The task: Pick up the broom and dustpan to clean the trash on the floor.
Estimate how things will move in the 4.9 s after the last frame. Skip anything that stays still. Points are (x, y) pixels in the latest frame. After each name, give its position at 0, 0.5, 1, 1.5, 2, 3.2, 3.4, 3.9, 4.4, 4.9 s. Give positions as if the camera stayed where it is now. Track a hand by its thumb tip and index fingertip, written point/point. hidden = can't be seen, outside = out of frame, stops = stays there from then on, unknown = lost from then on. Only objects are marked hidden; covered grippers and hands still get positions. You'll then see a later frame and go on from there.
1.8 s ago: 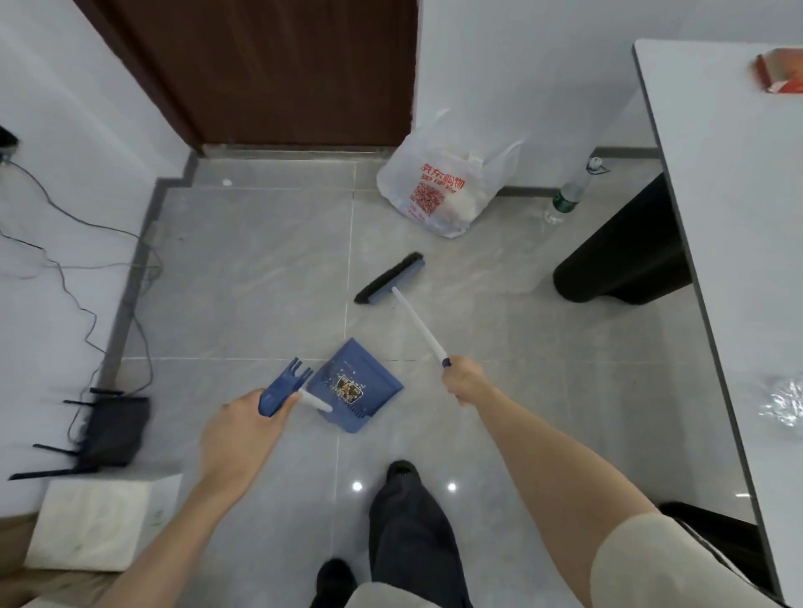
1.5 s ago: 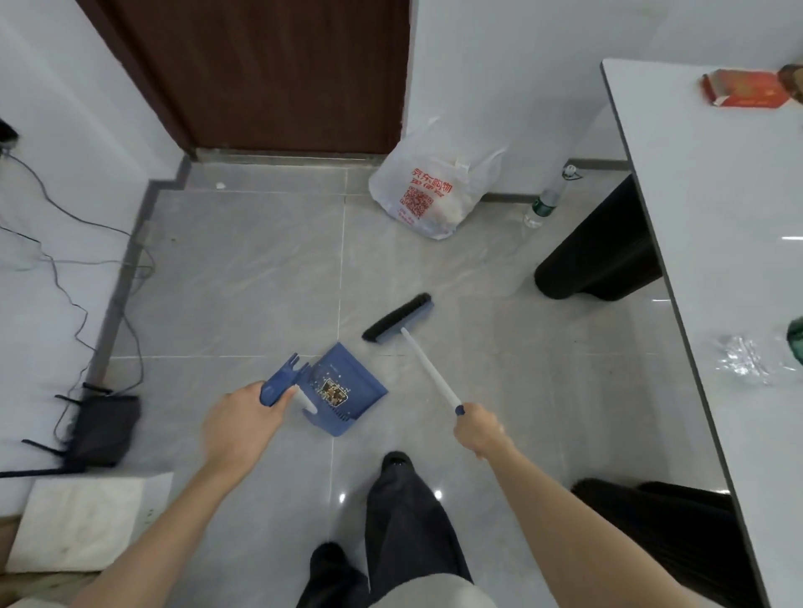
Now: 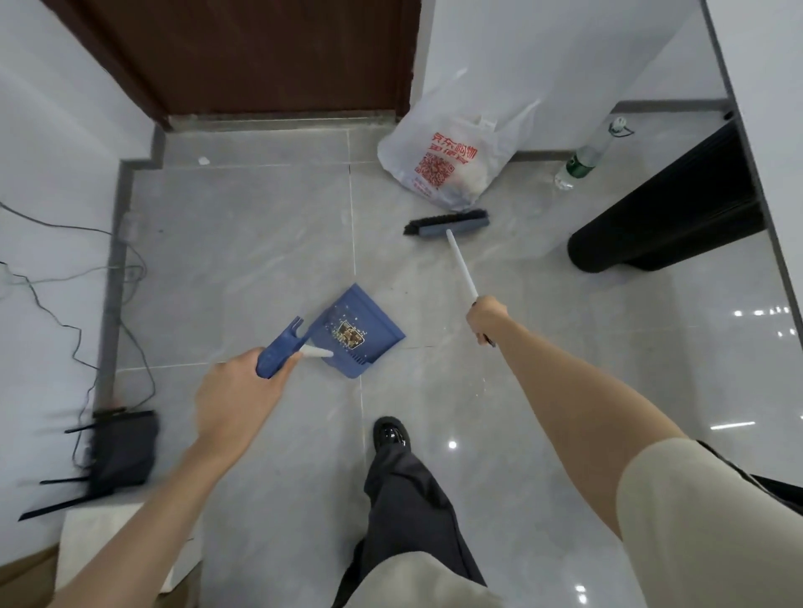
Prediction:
blue broom with white handle: (457, 251) (470, 383) outside outside outside outside outside outside outside outside
blue long-handled dustpan: (348, 335) (341, 429) outside outside outside outside outside outside outside outside
left hand: (294, 350)/(273, 361) (287, 424)/(255, 451) outside outside outside outside outside outside outside outside
right hand: (477, 320)/(472, 332) (511, 479)/(509, 464) outside outside outside outside outside outside outside outside

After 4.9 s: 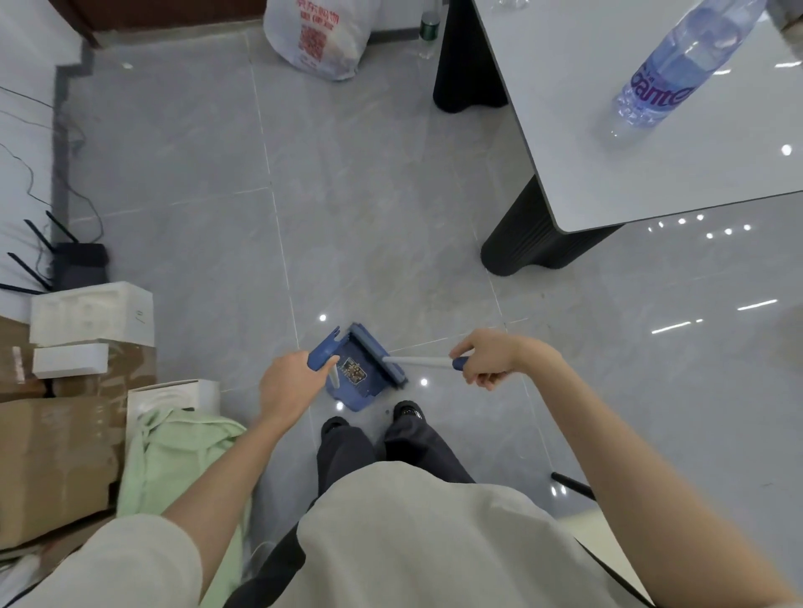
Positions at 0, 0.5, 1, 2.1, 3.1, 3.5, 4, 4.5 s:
blue broom with white handle: (406, 360) (421, 359) (525, 380) outside outside outside outside outside
blue long-handled dustpan: (351, 372) (382, 375) (468, 391) outside outside outside outside outside
left hand: (333, 356)/(312, 384) (381, 345)/(358, 361) (515, 349)/(489, 348) outside outside outside outside outside
right hand: (472, 374)/(456, 361) (444, 343)/(437, 329) (569, 331)/(566, 317) outside outside outside outside outside

